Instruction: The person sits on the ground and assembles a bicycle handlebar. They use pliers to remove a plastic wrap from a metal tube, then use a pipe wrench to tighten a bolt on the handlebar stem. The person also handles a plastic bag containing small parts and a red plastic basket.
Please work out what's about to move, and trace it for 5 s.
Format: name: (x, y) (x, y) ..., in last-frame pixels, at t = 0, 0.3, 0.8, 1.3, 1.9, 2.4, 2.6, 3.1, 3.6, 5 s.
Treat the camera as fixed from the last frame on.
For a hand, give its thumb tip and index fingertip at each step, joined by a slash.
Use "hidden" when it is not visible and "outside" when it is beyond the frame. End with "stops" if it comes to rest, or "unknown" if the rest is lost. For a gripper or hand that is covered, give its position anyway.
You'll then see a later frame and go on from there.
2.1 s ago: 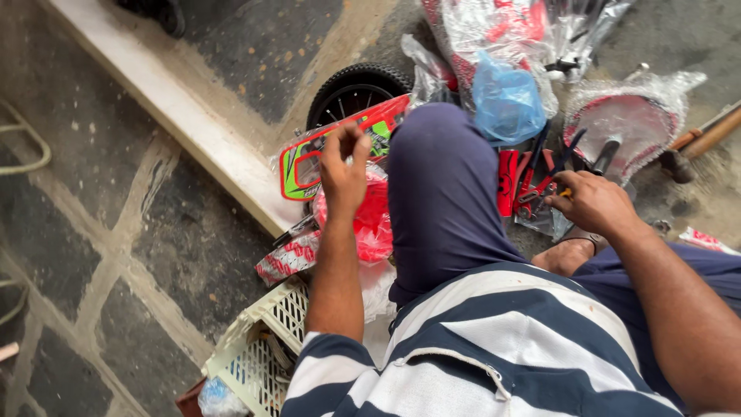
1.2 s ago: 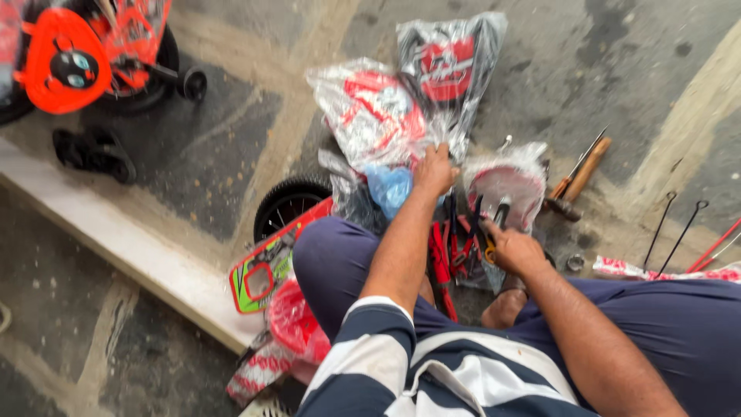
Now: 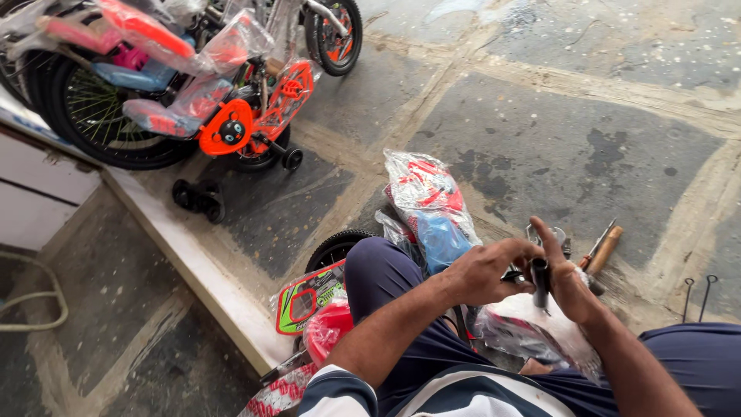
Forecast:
bubble-wrapped saddle with black seat post: (538, 324) (537, 318) (524, 284) (486, 300) (468, 313) (484, 331) (497, 340) (496, 304) (521, 293) (518, 241)
plastic-wrapped black and red backrest with clamp: (498, 324) (487, 323) (449, 292) (419, 323) (416, 334) (434, 300) (442, 290) (445, 315) (461, 313) (483, 281)
left hand: (532, 290)/(534, 264) (522, 295)/(532, 265) (464, 273)/(457, 242) (386, 307)/(370, 268) (396, 329)/(393, 282) (406, 334)/(407, 283) (417, 339)/(416, 291) (446, 303)/(447, 256) (471, 288)/(469, 250) (498, 268)/(498, 245)
right hand: (566, 270)/(532, 221) (538, 280)/(523, 223) (529, 285)/(541, 227) (494, 341)/(478, 265) (482, 328)/(461, 271) (480, 367)/(484, 295) (493, 362)/(498, 294) (529, 330)/(533, 261) (531, 303)/(545, 263) (544, 252)/(571, 254)

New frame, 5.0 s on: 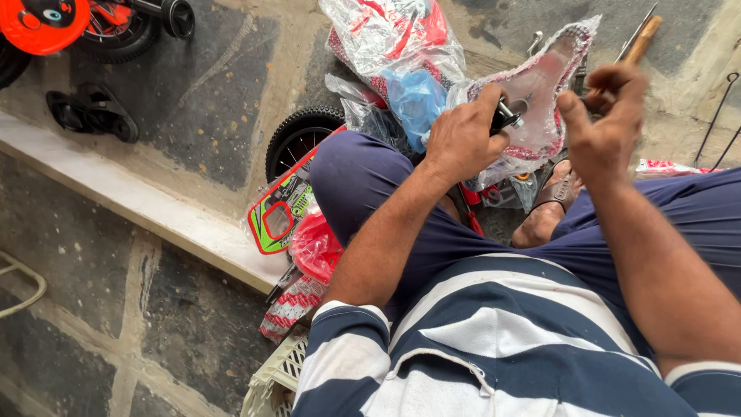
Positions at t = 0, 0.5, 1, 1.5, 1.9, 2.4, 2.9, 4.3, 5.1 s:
bubble-wrapped saddle with black seat post: (535, 102) (629, 82) (577, 107) (595, 112) (599, 98) stops
plastic-wrapped black and red backrest with clamp: (486, 156) (492, 128) (485, 120) (498, 113) (482, 70) (468, 33) (459, 33) (449, 47) (514, 115)
left hand: (501, 132)/(497, 99) (499, 117)/(478, 80) (492, 115)/(492, 74) (492, 100)/(485, 64) (487, 86)/(476, 56) (483, 90)/(477, 58) (483, 77)/(470, 51) (491, 91)/(482, 56) (521, 86)/(505, 57)
right hand: (561, 92)/(598, 79) (633, 75)/(663, 64) (617, 101)/(636, 99) (653, 124)/(695, 132) (582, 15)/outside outside (533, 2)/outside (501, 43)/(501, 44) (539, 80)/(543, 67)

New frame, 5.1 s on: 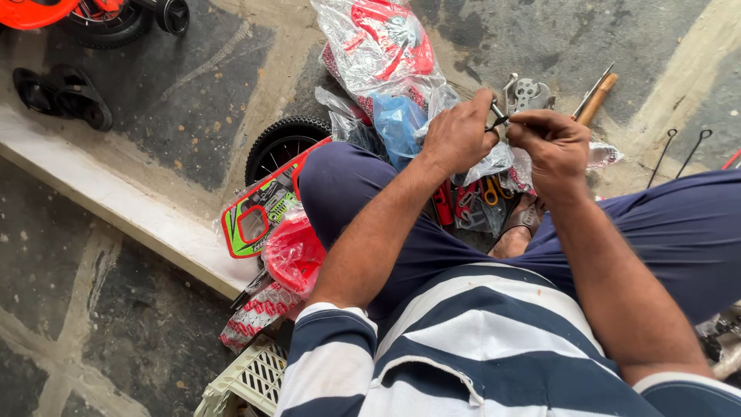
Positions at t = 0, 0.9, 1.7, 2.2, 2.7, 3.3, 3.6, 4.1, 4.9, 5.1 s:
plastic-wrapped black and red backrest with clamp: (486, 156) (482, 163) (485, 155) (478, 146) (470, 136) (478, 110) (496, 122) (479, 115) (496, 116) (508, 108)
red pipe wrench pliers with dark grips: (465, 199) (465, 199) (465, 199) (465, 199) (465, 199) (449, 192) (448, 201) (602, 167) (616, 122) (633, 107)
right hand: (511, 129)/(516, 119) (504, 135)/(514, 126) (514, 120)/(513, 133) (495, 162)/(504, 164) (461, 211)/(458, 203) (470, 214)/(473, 209) (458, 206)/(462, 188) (569, 158)/(579, 129) (609, 161)/(623, 113) (650, 145)/(672, 77)

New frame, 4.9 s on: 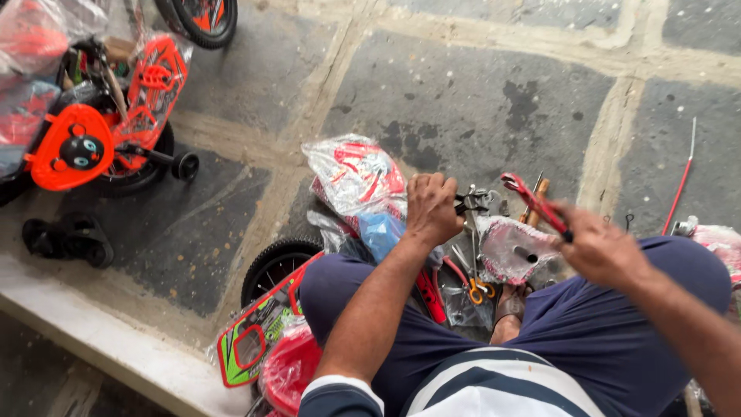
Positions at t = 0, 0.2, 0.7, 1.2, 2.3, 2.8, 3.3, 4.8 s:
red pipe wrench pliers with dark grips: (542, 208) (548, 195) (535, 194) (530, 200) (502, 249) (455, 281) stops
left hand: (466, 206)/(452, 192) (466, 208)/(456, 196) (462, 203)/(458, 198) (461, 210)/(460, 201) (460, 212)/(468, 173) (465, 216)/(475, 179) (472, 220)/(478, 182) (491, 219)/(465, 196)
right hand: (556, 242)/(554, 204) (579, 225)/(574, 177) (581, 213)/(575, 173) (588, 222)/(590, 202) (490, 264)/(492, 271) (455, 252)/(457, 257) (496, 209)/(488, 213) (455, 250)/(463, 252)

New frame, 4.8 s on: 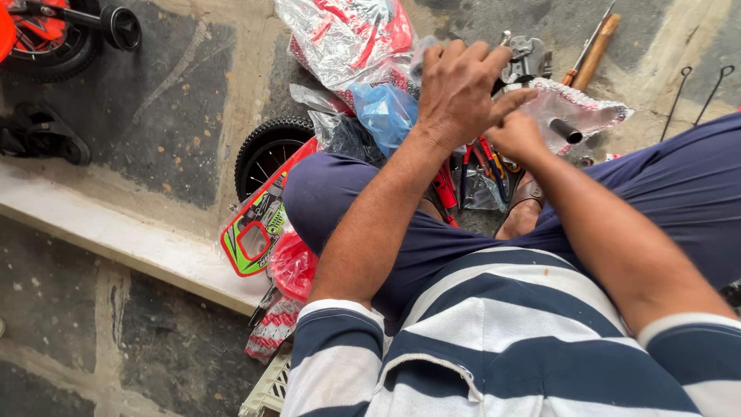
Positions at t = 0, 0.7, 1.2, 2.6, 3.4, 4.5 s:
plastic-wrapped black and red backrest with clamp: (492, 81) (491, 67) (486, 69) (496, 74) (502, 67) (478, 65)
red pipe wrench pliers with dark grips: (477, 168) (508, 130) (535, 96) (586, 66) (600, 31) (548, 110)
left hand: (537, 96)/(501, 62) (523, 87)/(497, 37) (492, 86)/(493, 33) (497, 70)/(485, 60) (489, 71)/(485, 62) (483, 75)/(469, 49)
right hand: (482, 130)/(491, 129) (445, 116)/(454, 105) (525, 87)/(518, 87) (643, 85)/(663, 59) (633, 69)/outside (538, 134)/(528, 125)

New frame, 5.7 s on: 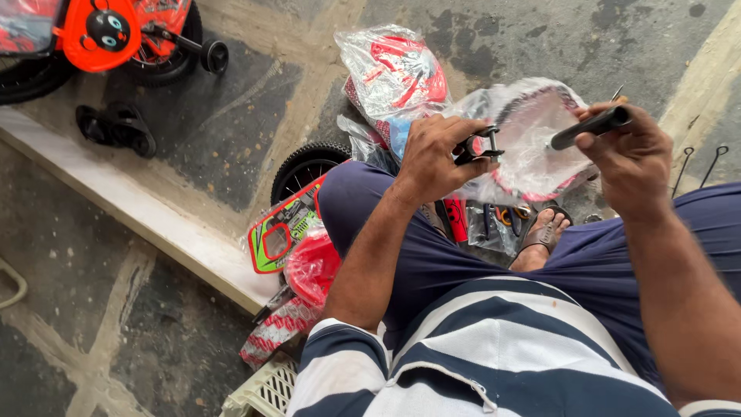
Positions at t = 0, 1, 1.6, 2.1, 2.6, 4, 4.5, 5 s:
bubble-wrapped saddle with black seat post: (542, 139) (555, 181) (515, 237) (483, 259) (478, 269) (520, 219) (488, 213) (571, 129)
plastic-wrapped black and red backrest with clamp: (477, 151) (495, 238) (460, 271) (438, 259) (438, 258) (461, 268) (515, 260) (507, 230)
left hand: (491, 166)/(485, 129) (484, 229)/(481, 192) (368, 255)/(411, 211) (358, 194)/(408, 225) (386, 209)/(412, 235) (430, 207)/(414, 209) (417, 189)/(402, 199) (426, 189)/(423, 164)
right hand: (574, 142)/(585, 120) (495, 217)/(506, 203) (509, 254)/(507, 197) (474, 269)/(470, 213) (472, 277)/(469, 220) (517, 195)/(496, 162) (468, 229)/(470, 157) (577, 99)/(604, 63)

